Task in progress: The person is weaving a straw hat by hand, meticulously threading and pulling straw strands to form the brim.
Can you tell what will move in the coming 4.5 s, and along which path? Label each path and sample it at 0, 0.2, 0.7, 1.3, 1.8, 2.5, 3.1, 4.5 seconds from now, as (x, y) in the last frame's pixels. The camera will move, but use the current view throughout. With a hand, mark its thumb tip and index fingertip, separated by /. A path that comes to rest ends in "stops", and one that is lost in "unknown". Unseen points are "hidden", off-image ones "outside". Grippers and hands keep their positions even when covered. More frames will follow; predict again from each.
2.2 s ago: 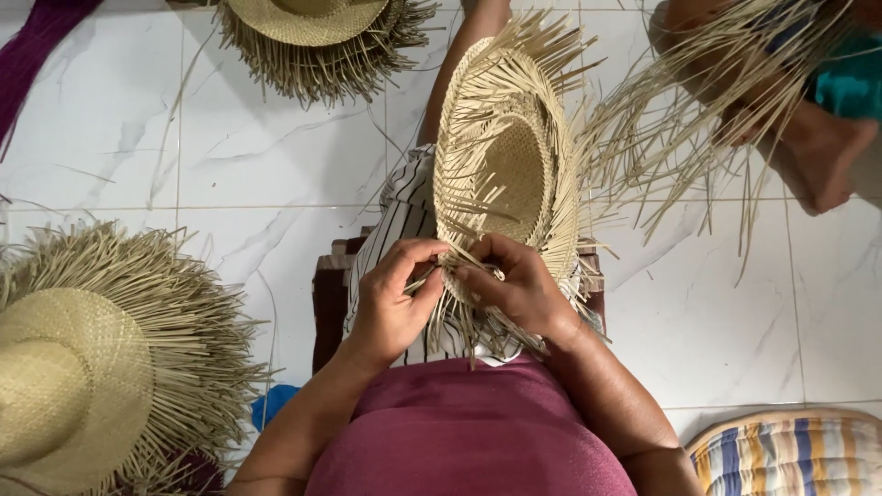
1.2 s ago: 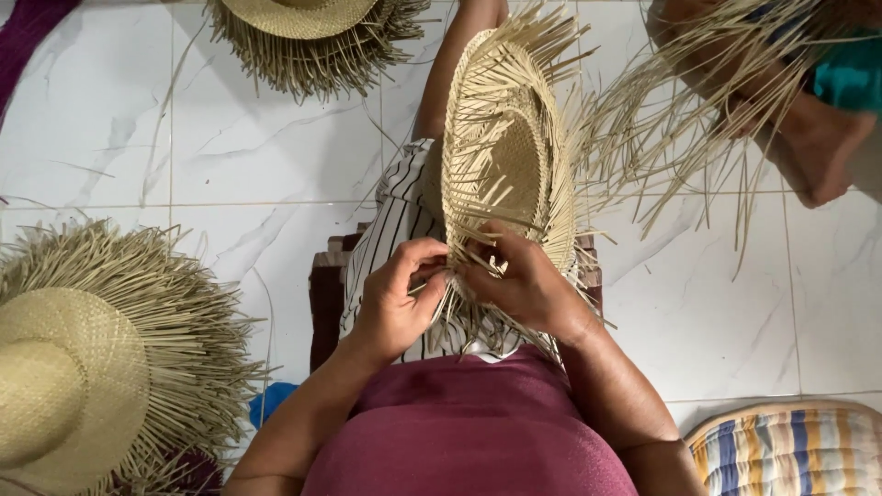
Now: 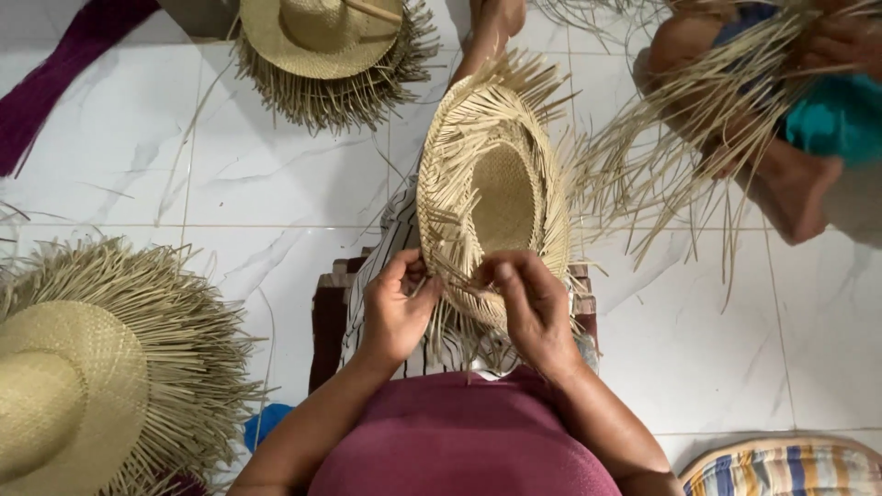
left hand: (447, 278)/(439, 259) (428, 265)/(427, 260) (406, 235)/(420, 256) (434, 240)/(433, 239) (440, 240)/(435, 241) (433, 219)/(433, 237) (447, 186)/(438, 188) (429, 156)/(425, 180)
right hand: (495, 266)/(477, 265) (467, 269)/(467, 233) (453, 279)/(464, 233) (499, 229)/(476, 248) (494, 232)/(475, 254) (497, 235)/(476, 256) (499, 232)/(475, 244) (461, 263)/(463, 245)

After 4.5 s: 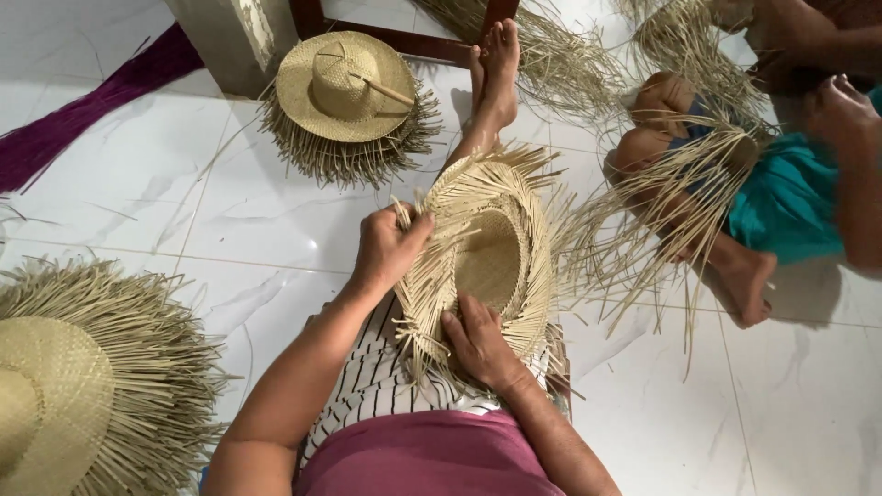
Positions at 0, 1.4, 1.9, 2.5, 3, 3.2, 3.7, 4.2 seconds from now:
partly woven straw hat: (478, 265) (499, 249) stops
right hand: (447, 318)/(449, 302) (471, 276)/(463, 295) (465, 330)/(460, 319) (456, 329)/(451, 310) (466, 324)/(460, 304) (471, 327)/(464, 309) (465, 331)/(461, 319) (464, 335)/(458, 321)

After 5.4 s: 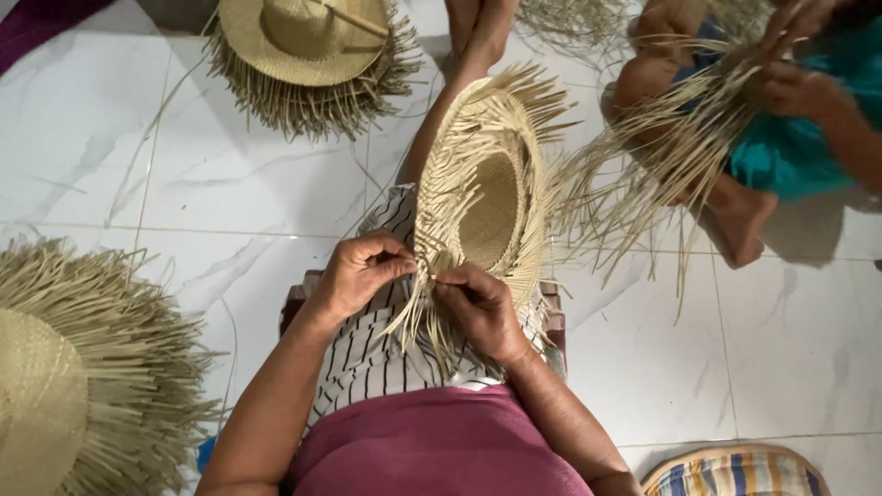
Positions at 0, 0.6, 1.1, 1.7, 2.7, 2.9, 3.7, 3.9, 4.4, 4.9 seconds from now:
left hand: (416, 268)/(411, 261) (414, 260)/(408, 257) (417, 260)/(412, 256) (418, 263)/(407, 247) (413, 248)/(411, 250) (413, 247)/(414, 256) (416, 262)/(417, 261) (417, 267)/(416, 258) (413, 266)/(414, 255) (422, 267)/(420, 260)
right hand: (439, 295)/(436, 286) (442, 290)/(437, 280) (444, 289)/(439, 279) (444, 291)/(433, 277) (458, 301)/(432, 272) (462, 303)/(433, 274) (464, 300)/(441, 275) (481, 302)/(465, 274) (461, 294)/(437, 278) (458, 296)/(438, 285)

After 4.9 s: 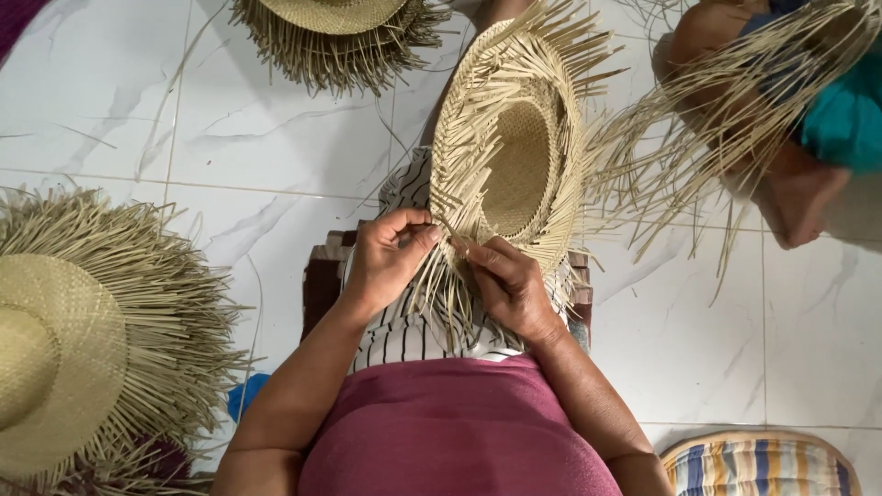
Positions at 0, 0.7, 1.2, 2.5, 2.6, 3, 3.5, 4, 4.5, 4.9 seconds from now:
left hand: (441, 231)/(439, 224) (432, 237)/(441, 226) (434, 258)/(447, 213) (419, 289)/(438, 308) (418, 237)/(437, 237) (434, 247)/(447, 245) (431, 234)/(431, 228) (433, 222)/(433, 221) (436, 229)/(434, 228) (438, 232)/(427, 226)
right hand: (478, 263)/(457, 250) (480, 265)/(458, 249) (470, 259)/(461, 251) (466, 260)/(465, 263) stops

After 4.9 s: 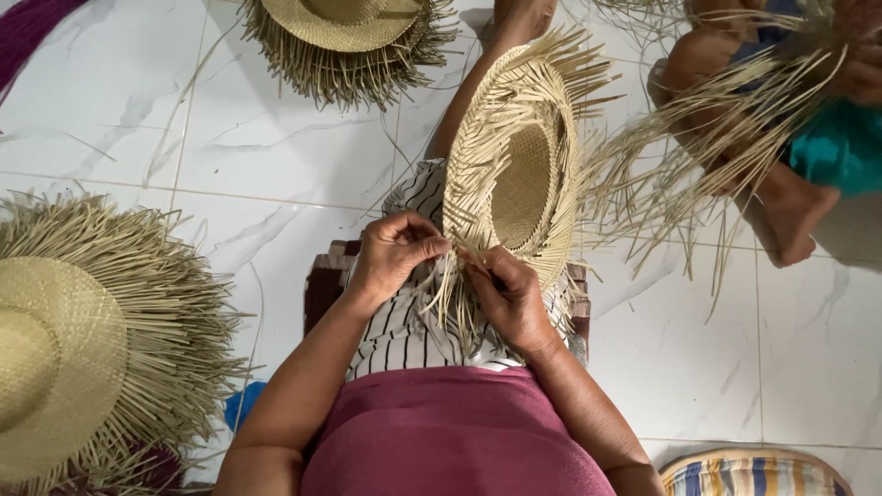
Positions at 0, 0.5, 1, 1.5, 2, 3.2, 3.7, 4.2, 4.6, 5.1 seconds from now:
left hand: (445, 242)/(435, 236) (432, 228)/(420, 218) (456, 240)/(453, 246) (430, 228)/(427, 234) (418, 222)/(421, 228) (441, 236)/(436, 227) (442, 244)/(435, 232) (447, 249)/(445, 239) (438, 253)/(446, 242) (440, 252)/(456, 241)
right hand: (468, 270)/(466, 270) (474, 268)/(459, 248) (469, 271)/(452, 254) (487, 281)/(466, 256) (495, 284)/(471, 259) (481, 283)/(459, 261) (481, 278)/(459, 258) (480, 279)/(466, 267) (484, 281)/(467, 272) (486, 283)/(472, 278)

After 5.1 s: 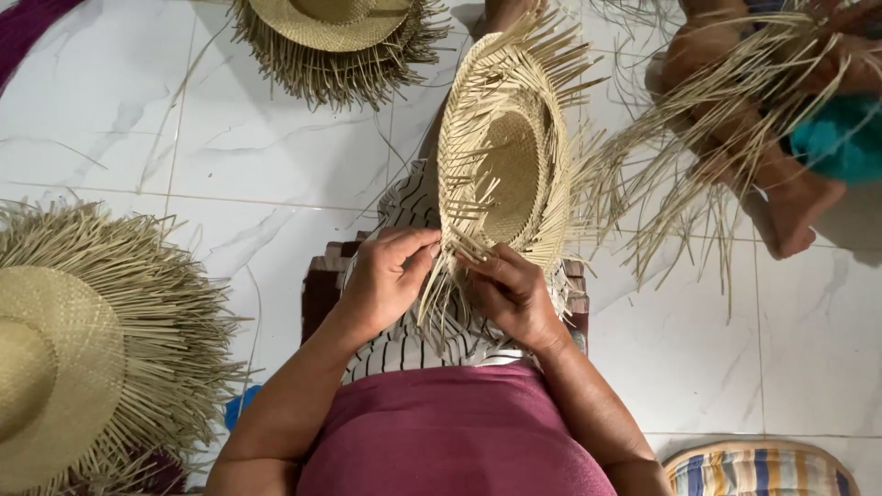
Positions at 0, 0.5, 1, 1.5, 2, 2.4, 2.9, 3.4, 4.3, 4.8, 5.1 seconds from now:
left hand: (431, 248)/(447, 236) (435, 246)/(458, 240) (434, 317)/(466, 297) (435, 241)/(455, 234) (439, 259)/(461, 260) (399, 281)/(429, 282) (442, 261)/(450, 257) (435, 240)/(437, 234) stops
right hand: (479, 277)/(464, 272) (487, 263)/(480, 269) (469, 252)/(468, 259) (465, 256)/(468, 261) (469, 255)/(468, 259) (467, 258)/(470, 263) (464, 257)/(466, 259) (464, 259)/(466, 258) (457, 263)/(466, 263) (460, 266)/(463, 262) (463, 259)/(467, 258)

